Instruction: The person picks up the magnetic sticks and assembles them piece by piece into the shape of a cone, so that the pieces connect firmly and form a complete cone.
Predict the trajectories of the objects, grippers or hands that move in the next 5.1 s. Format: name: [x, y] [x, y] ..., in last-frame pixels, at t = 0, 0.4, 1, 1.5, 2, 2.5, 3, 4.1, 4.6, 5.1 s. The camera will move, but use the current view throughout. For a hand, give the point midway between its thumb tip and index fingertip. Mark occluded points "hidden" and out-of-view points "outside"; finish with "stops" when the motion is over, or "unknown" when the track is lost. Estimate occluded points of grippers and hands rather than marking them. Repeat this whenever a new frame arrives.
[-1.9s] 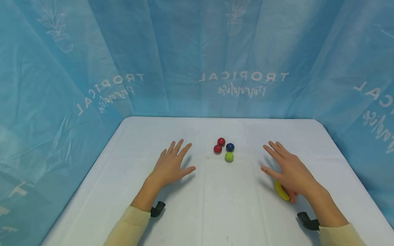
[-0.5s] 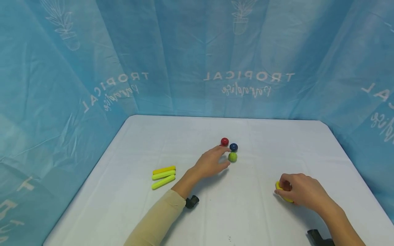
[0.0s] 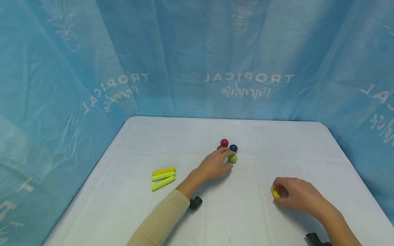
green magnetic ball: [233, 159] [232, 159] [230, 167] [229, 170] [227, 171] [228, 172] stops
yellow curved magnetic stick: [276, 195] [275, 196] [269, 190] [264, 189] [259, 187] [252, 186] [246, 186] [239, 186] stops
left hand: [229, 159] [228, 160] [226, 167] [225, 170] stops
right hand: [269, 196] [265, 196] [265, 191] [260, 190] [256, 189] [249, 188] [242, 188] [236, 187] stops

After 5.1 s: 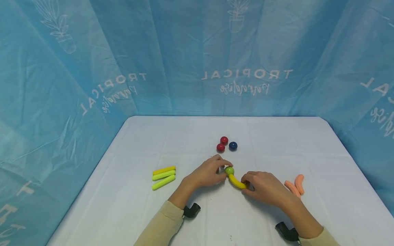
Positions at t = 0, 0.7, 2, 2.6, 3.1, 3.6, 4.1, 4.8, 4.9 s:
yellow curved magnetic stick: [236, 183] [233, 185] [228, 184] [226, 186] stops
right hand: [237, 188] [231, 189] [228, 187] [246, 182] [258, 179] [273, 175] [280, 182] stops

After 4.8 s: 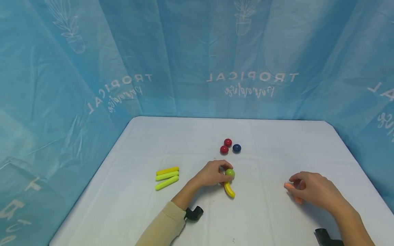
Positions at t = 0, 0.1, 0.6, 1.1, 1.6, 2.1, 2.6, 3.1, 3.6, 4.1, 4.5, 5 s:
pink curved magnetic stick: [294, 191] [294, 191] [289, 184] [281, 178] [272, 175] [266, 174] [255, 175] [249, 175] [245, 175] [246, 176] [244, 173] [239, 171]
right hand: [282, 185] [282, 187] [277, 183] [271, 178] [263, 176] [258, 175] [248, 175] [242, 176] [238, 175] [242, 176] [241, 175] [238, 173]

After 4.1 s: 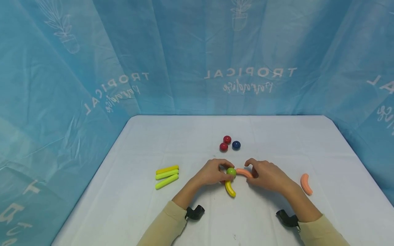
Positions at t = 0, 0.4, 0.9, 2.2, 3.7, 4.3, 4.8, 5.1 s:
green magnetic ball: [231, 172] [230, 173] [226, 173] [224, 180] stops
pink curved magnetic stick: [245, 173] [244, 170] [239, 169] [232, 170] stops
dark blue magnetic ball: [236, 145] [236, 145] [236, 145] [236, 145] [236, 145] [238, 147] [240, 152] [241, 156]
right hand: [241, 173] [241, 172] [238, 170] [236, 161] [233, 144] [234, 147] [235, 151] [236, 155]

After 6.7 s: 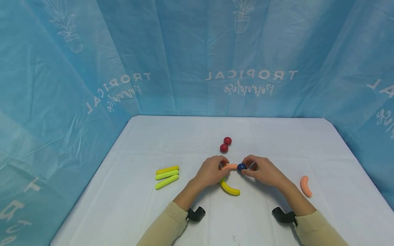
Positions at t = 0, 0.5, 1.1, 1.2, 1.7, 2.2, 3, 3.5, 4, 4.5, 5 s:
red magnetic ball: [224, 148] [224, 148] [224, 148] [224, 148] [224, 148] [224, 148] [224, 148] [224, 148] [224, 149] [229, 152] [235, 152]
left hand: [225, 167] [224, 167] [226, 169] [225, 170] [222, 181] [221, 186] [218, 186] stops
right hand: [237, 168] [237, 168] [237, 168] [237, 168] [237, 168] [236, 167] [228, 152] [224, 147] [220, 150] [225, 151] [231, 152]

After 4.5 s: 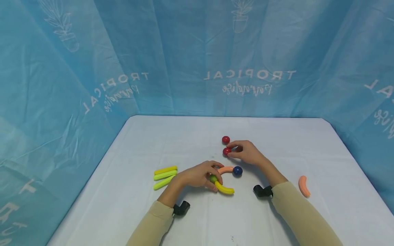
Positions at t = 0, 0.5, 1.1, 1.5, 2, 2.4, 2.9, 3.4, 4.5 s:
yellow curved magnetic stick: [223, 189] [224, 189] [223, 188] [224, 186] stops
pink curved magnetic stick: [225, 169] [225, 169] [223, 169] [223, 168] [222, 165] stops
dark blue magnetic ball: [238, 171] [237, 171] [236, 170] [236, 169] [234, 166] [233, 164] stops
red magnetic ball: [227, 152] [233, 152] [237, 156] [240, 156] [242, 159] [243, 163] [240, 170] [238, 174] [237, 178]
left hand: [216, 187] [215, 186] [215, 185] [216, 184] [215, 181] [215, 179] stops
right hand: [223, 151] [230, 152] [234, 155] [236, 156] [238, 158] [239, 163] [236, 169] [234, 172] [232, 177]

